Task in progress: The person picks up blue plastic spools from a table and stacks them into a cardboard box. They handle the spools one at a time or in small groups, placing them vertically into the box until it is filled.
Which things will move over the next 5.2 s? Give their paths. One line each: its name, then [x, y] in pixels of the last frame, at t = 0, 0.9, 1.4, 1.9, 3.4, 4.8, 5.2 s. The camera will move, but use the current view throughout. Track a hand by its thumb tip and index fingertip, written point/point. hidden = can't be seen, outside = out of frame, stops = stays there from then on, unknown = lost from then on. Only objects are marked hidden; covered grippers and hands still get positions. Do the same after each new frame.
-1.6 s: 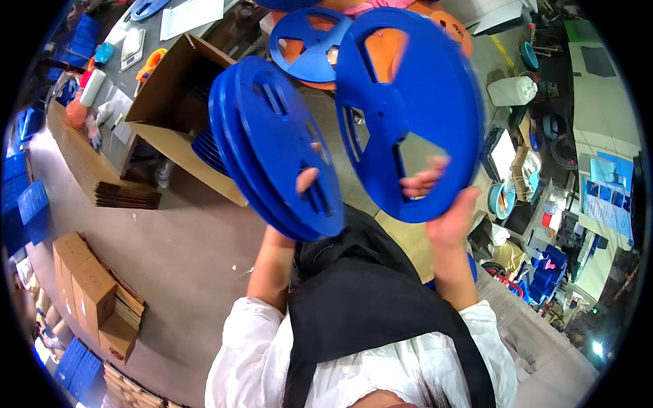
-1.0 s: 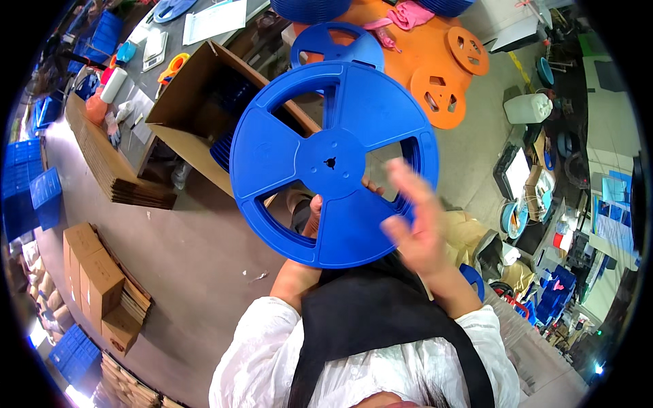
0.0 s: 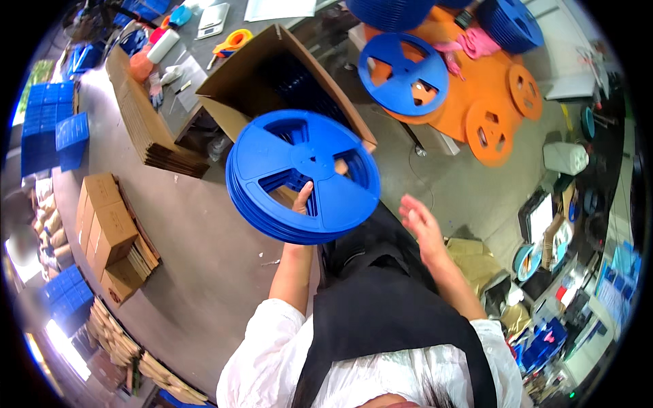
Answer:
small stack of blue spools: [304, 175] [268, 113] [268, 118] [267, 123] [290, 145] stops
blue plastic spool: [403, 73] [403, 73] [403, 73] [403, 73] [460, 206] [487, 256] [491, 294]
left hand: [308, 186]/[317, 177] [276, 106]/[270, 104] [274, 108]/[274, 107] [265, 113]/[278, 118] [387, 182]/[406, 186] [448, 255]/[461, 232] [422, 281]/[437, 290]
right hand: [411, 210]/[406, 198] [383, 182]/[380, 187] [381, 180]/[377, 185] [382, 183]/[377, 187] [414, 263]/[425, 251] [457, 286]/[453, 272] [497, 313]/[493, 290]

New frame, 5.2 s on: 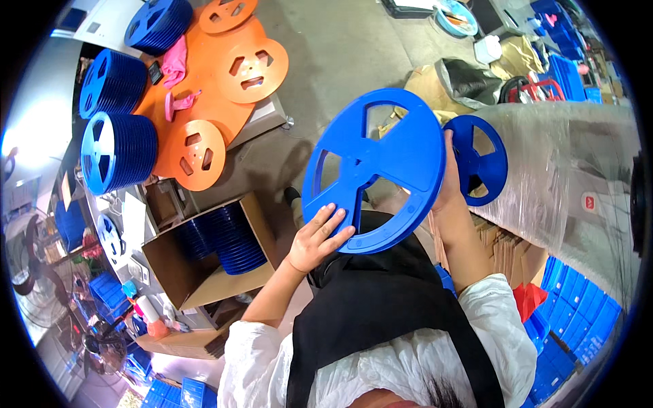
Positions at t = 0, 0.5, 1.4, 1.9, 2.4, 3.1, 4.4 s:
blue plastic spool: [371, 169] [335, 190] [365, 197] [429, 164] [474, 156] stops
left hand: [339, 235]/[351, 227] [373, 234]/[336, 187] [331, 224]/[330, 208] [388, 228]/[388, 191] [292, 245]/[288, 241] [296, 260]/[294, 256] [305, 316]/[304, 309]
right hand: [448, 131]/[409, 128] [382, 206]/[380, 179] [400, 218]/[396, 195] [469, 194]/[476, 179] [491, 170]/[495, 160] [392, 193]/[386, 188] [408, 233]/[402, 230]

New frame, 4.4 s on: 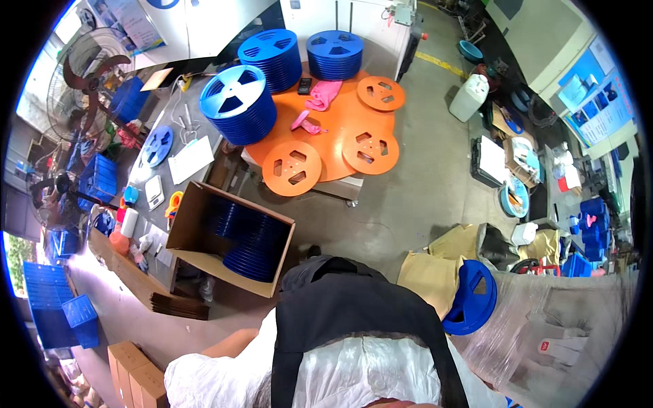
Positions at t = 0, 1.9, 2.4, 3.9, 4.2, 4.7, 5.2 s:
thick stack of blue spools: [235, 96] [235, 96] [235, 96] [235, 96] [235, 96] [256, 96] [263, 95]
left hand: [280, 334]/[279, 331] [197, 104]/[211, 69] [246, 35]/[254, 16] [299, 152]/[293, 149] [295, 163]/[289, 158] [293, 221]/[283, 219] [288, 243]/[279, 240]

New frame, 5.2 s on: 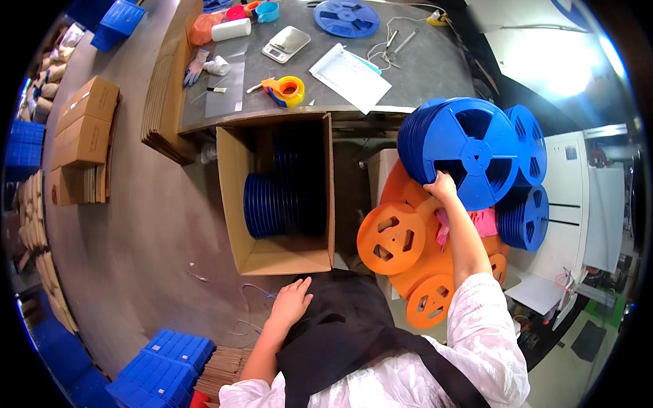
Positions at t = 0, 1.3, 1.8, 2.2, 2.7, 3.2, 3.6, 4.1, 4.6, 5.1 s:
thick stack of blue spools: [467, 154] [416, 301] [430, 316] [416, 328] [395, 338] [395, 342] [404, 366] [418, 340] [411, 317] [391, 338]
blue plastic spool: hidden hidden hidden [396, 301] [347, 254] [355, 248] [377, 233] [390, 220] stops
left hand: [310, 297]/[308, 279] [321, 269]/[333, 252] [357, 294]/[371, 284] [383, 317]/[384, 282] [331, 262]/[353, 276] [344, 251]/[364, 265] [325, 233]/[331, 244] [327, 230]/[333, 225] [369, 296]/[379, 271] [339, 257]/[371, 272]
right hand: [426, 186]/[435, 171] [457, 359]/[444, 353] [459, 372]/[447, 361] [402, 359]/[400, 338] [413, 364]/[403, 356] [404, 371]/[399, 361] [401, 402]/[398, 391] outside/[411, 400] [416, 385]/[409, 366] [407, 358]/[402, 347]

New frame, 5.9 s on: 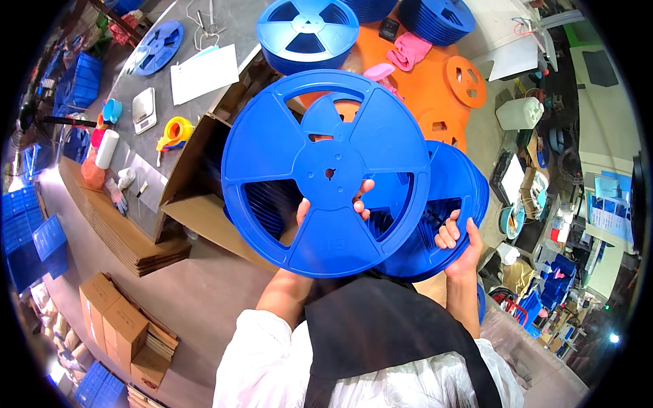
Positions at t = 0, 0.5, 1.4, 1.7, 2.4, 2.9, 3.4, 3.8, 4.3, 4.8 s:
thick stack of blue spools: [434, 212] [429, 205] [439, 174] [405, 167] [441, 213] [447, 202] [445, 190] [444, 181] [407, 163] [446, 202]
small stack of blue spools: [326, 173] [304, 173] [280, 175] [349, 185] [330, 171] [319, 167] [245, 187] [262, 188] [341, 167] [313, 181]
left hand: [303, 188]/[353, 166] [279, 193]/[317, 162] [297, 195]/[303, 172] [381, 207]/[378, 199] [314, 196]/[359, 176] [291, 187]/[340, 171] [224, 224]/[258, 193] [273, 204]/[295, 186] [387, 206]/[393, 184] [307, 214]/[348, 189]
right hand: [472, 218]/[457, 215] [490, 226]/[470, 223] [513, 221]/[487, 215] [389, 241]/[383, 216] [461, 216]/[454, 203] [490, 232]/[475, 206] [512, 251]/[502, 220] [511, 245]/[499, 210] [380, 264]/[381, 222] [474, 204]/[463, 189]

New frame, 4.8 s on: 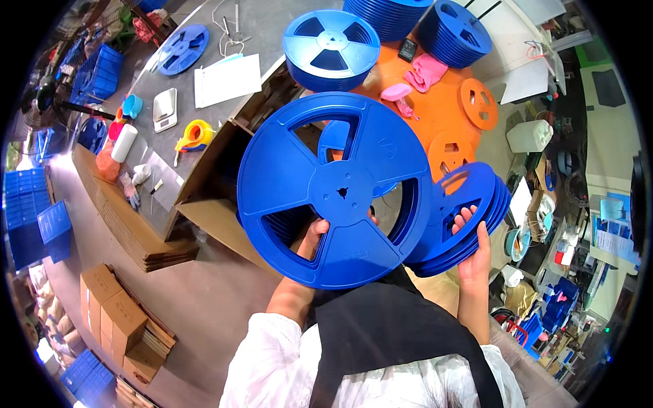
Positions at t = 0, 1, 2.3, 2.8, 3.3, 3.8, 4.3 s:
thick stack of blue spools: [457, 219] [421, 220] [429, 194] [441, 175] [447, 172] [456, 217] [454, 213]
small stack of blue spools: [336, 191] [255, 239] [240, 188] [240, 188] [240, 188] hidden hidden
blue plastic spool: hidden hidden hidden hidden [420, 163] [341, 179] [334, 174]
left hand: [329, 221]/[367, 201] [261, 238]/[263, 228] [284, 249]/[287, 250] [300, 194]/[295, 179] [415, 194]/[393, 152] [319, 192]/[364, 171] [311, 184]/[364, 170]
right hand: [483, 222]/[473, 208] [468, 216]/[454, 211] [498, 213]/[470, 204] [522, 225]/[505, 213] [493, 225]/[452, 194] [474, 218]/[465, 216] [507, 238]/[491, 224]

